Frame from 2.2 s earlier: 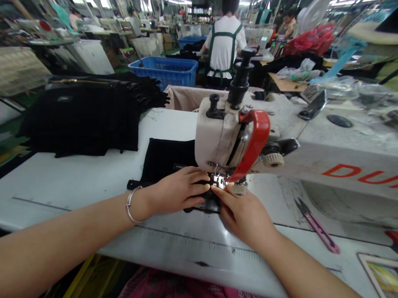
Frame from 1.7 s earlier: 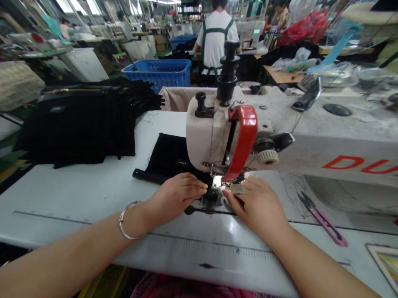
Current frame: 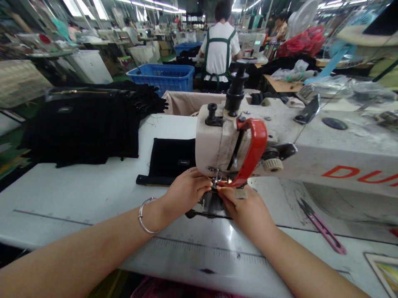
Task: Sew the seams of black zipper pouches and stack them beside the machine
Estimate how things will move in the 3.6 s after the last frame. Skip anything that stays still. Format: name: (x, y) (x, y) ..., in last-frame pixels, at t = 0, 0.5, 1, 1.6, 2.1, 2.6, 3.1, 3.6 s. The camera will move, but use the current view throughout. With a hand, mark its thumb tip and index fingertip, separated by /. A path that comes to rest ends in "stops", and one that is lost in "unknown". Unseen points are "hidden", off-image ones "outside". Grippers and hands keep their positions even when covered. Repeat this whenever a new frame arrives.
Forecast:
black zipper pouch: (175, 162) (174, 163) (175, 162) (163, 195) (139, 282) outside hidden outside
left hand: (211, 184)/(213, 187) (210, 184)/(213, 186) (210, 186)/(212, 188) (186, 268)/(195, 227) (127, 270)/(134, 268) outside/(142, 285) outside outside
right hand: (224, 194)/(219, 196) (223, 193)/(219, 195) (223, 194)/(217, 195) (227, 205)/(213, 201) (172, 275)/(166, 279) (174, 288)/outside unknown

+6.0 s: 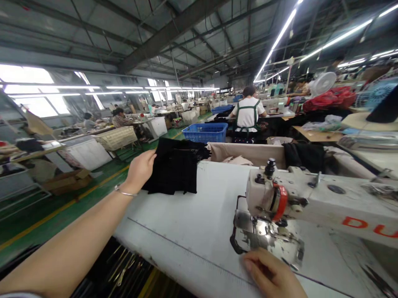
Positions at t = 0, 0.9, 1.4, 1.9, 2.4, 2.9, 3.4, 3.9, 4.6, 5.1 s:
black zipper pouch: hidden (213, 278) (224, 296) outside outside outside outside outside outside outside
left hand: (159, 159)/(161, 156) (230, 242)/(229, 238) (226, 266)/(227, 245) (225, 258)/(226, 249) (231, 258)/(232, 249) (239, 268)/(242, 261) (229, 249)/(228, 233) (260, 283)/(256, 261) (273, 275)/(275, 258) (279, 277)/(277, 264)

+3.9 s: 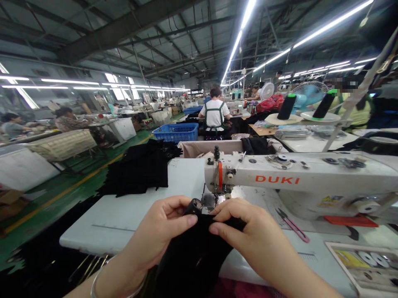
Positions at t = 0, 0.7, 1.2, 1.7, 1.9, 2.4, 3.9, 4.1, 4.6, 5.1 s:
black zipper pouch: (196, 255) (204, 251) (198, 258) (179, 239) (181, 249) (186, 239) (178, 219) (186, 221) (186, 212) (187, 212)
left hand: (200, 219)/(201, 211) (209, 214)/(214, 207) (212, 214)/(216, 211) (198, 217)/(196, 221) (203, 215)/(200, 219) (207, 201)/(203, 205) (206, 195)/(206, 191) (211, 194)/(213, 194) (213, 204)/(218, 203) (213, 205)/(218, 203)
right hand: (215, 228)/(217, 230) (215, 225)/(218, 226) (214, 224)/(217, 227) (198, 261)/(189, 241) (201, 249)/(194, 237) (220, 219)/(211, 209) (208, 218)/(204, 216) (217, 217)/(210, 215) (220, 215)/(212, 211) (222, 216)/(213, 212)

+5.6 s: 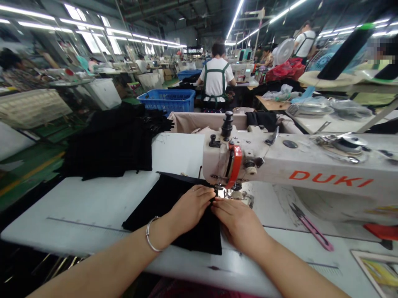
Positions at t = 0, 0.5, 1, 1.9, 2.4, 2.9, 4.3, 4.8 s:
black zipper pouch: (175, 212) (176, 206) (180, 211) (185, 185) (181, 194) (177, 205) (177, 209) (176, 209)
left hand: (210, 201)/(217, 196) (180, 238)/(211, 217) (185, 205)/(196, 198) unknown
right hand: (222, 216)/(210, 212) (227, 223)/(223, 224) (226, 226)/(217, 214) (213, 224)/(213, 219) unknown

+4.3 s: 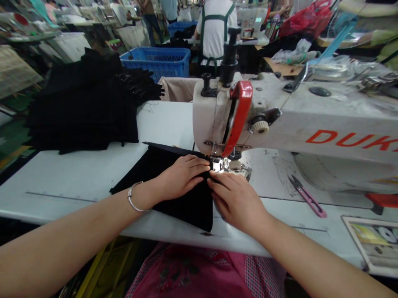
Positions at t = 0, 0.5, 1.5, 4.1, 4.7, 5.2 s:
black zipper pouch: (169, 182) (168, 182) (172, 178) hidden hidden (173, 167)
left hand: (203, 178)/(211, 170) (202, 179)/(211, 172) (184, 203)/(208, 188) unknown
right hand: (216, 193)/(208, 183) (214, 195)/(206, 184) (226, 189)/(223, 186) unknown

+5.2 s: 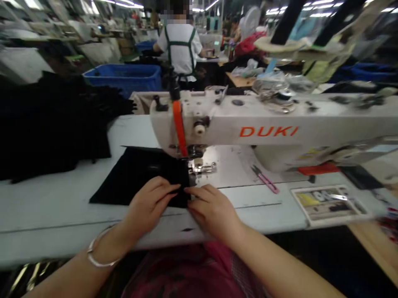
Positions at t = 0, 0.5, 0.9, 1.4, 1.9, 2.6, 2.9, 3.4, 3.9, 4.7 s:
black zipper pouch: (146, 175) (146, 179) (148, 178) (148, 177) (148, 178) (146, 159) (145, 153) (144, 149) (133, 172) (151, 224)
left hand: (169, 194)/(178, 187) (178, 207)/(187, 201) (177, 211)/(188, 207) (180, 210)/(188, 209) (179, 211)/(187, 211) (180, 185)/(186, 182) (181, 172)/(186, 173) (181, 165)/(185, 166) (172, 177)/(187, 173) (171, 176)/(189, 176)
right hand: (190, 205)/(186, 210) (193, 216)/(186, 213) (194, 217)/(188, 216) (196, 217)/(189, 216) (197, 218)/(188, 215) (192, 198)/(187, 190) (192, 188)/(188, 177) (192, 184)/(189, 173) (194, 181)/(188, 174) (194, 187)/(183, 178)

